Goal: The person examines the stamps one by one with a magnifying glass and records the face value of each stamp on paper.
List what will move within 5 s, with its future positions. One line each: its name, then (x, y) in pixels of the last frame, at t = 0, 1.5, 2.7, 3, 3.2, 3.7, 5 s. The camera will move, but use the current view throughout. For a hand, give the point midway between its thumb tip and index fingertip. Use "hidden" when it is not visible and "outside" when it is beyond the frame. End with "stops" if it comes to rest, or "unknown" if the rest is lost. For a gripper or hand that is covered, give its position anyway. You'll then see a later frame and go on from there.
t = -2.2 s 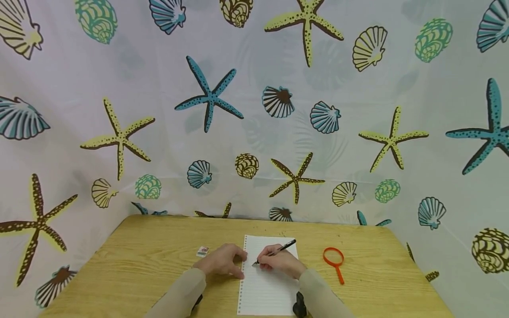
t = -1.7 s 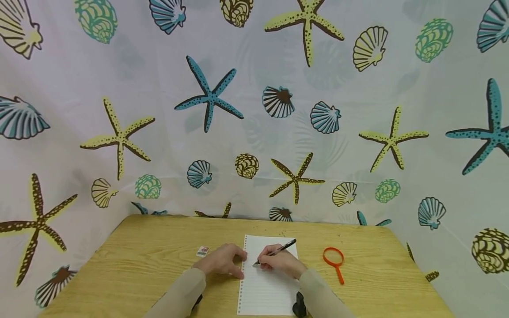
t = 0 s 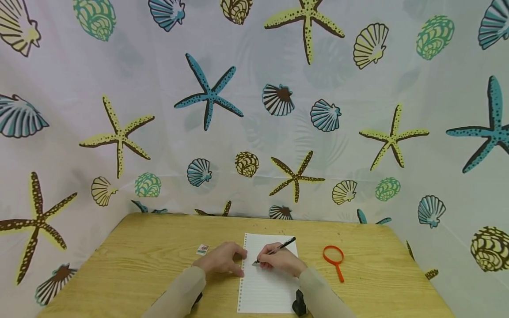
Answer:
black pen: (274, 251) (283, 250) (284, 262) (286, 262) (286, 263) (291, 265) (311, 265)
right hand: (245, 249) (252, 243) (260, 241) (259, 241) (260, 241) (266, 244) (287, 248)

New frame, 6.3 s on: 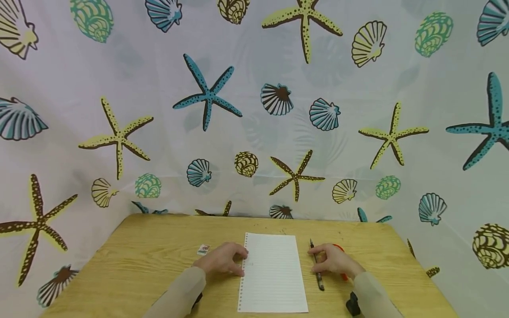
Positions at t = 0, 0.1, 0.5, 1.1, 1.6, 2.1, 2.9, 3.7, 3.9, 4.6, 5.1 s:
left hand: (235, 254) (235, 254) (235, 253) (235, 254) (236, 253) (235, 246) (222, 242) (212, 238) (211, 238) (206, 239) (204, 239)
right hand: (291, 250) (291, 250) (290, 252) (292, 250) (297, 247) (304, 246) (317, 253) stops

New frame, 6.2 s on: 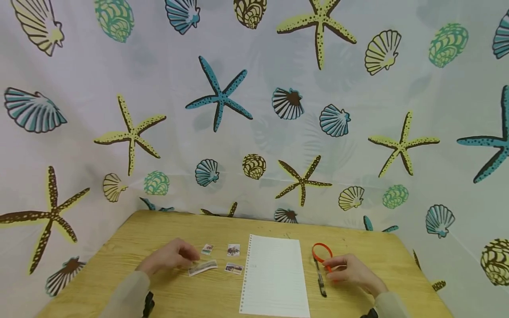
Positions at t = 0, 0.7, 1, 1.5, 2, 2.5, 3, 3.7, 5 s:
orange-red magnifying glass: (324, 259) (305, 261) (296, 263) (279, 265) (267, 270) (254, 274) (244, 277) (231, 281) (206, 279)
right hand: (304, 258) (288, 260) (281, 263) (266, 265) (255, 269) (244, 273) (236, 275) (225, 279) (203, 276)

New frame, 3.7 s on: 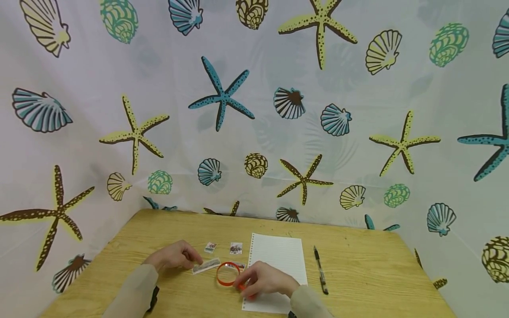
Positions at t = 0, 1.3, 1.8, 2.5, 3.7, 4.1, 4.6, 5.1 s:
orange-red magnifying glass: (234, 279) (208, 276) (203, 278) (202, 279) (203, 278) (213, 278) (232, 271) (255, 266)
left hand: (191, 253) (191, 254) (191, 254) (191, 254) (190, 254) (192, 254) (192, 252) (198, 241)
right hand: (227, 277) (206, 274) (201, 276) (200, 277) (202, 276) (211, 274) (228, 269) (246, 265)

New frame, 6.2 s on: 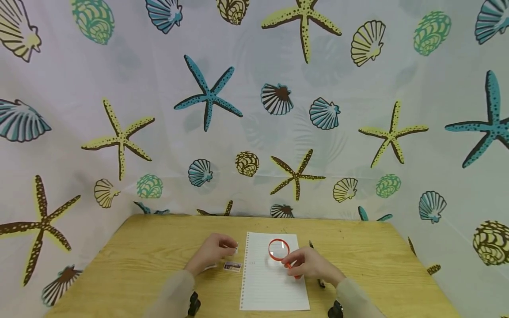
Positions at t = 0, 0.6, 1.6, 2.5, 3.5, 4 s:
orange-red magnifying glass: (284, 257) (297, 253) (322, 252) (327, 254) (336, 256) (336, 258)
left hand: (225, 238) (235, 246) (239, 252) stops
right hand: (268, 257) (278, 253) (299, 249) (305, 253) (312, 253) (312, 252)

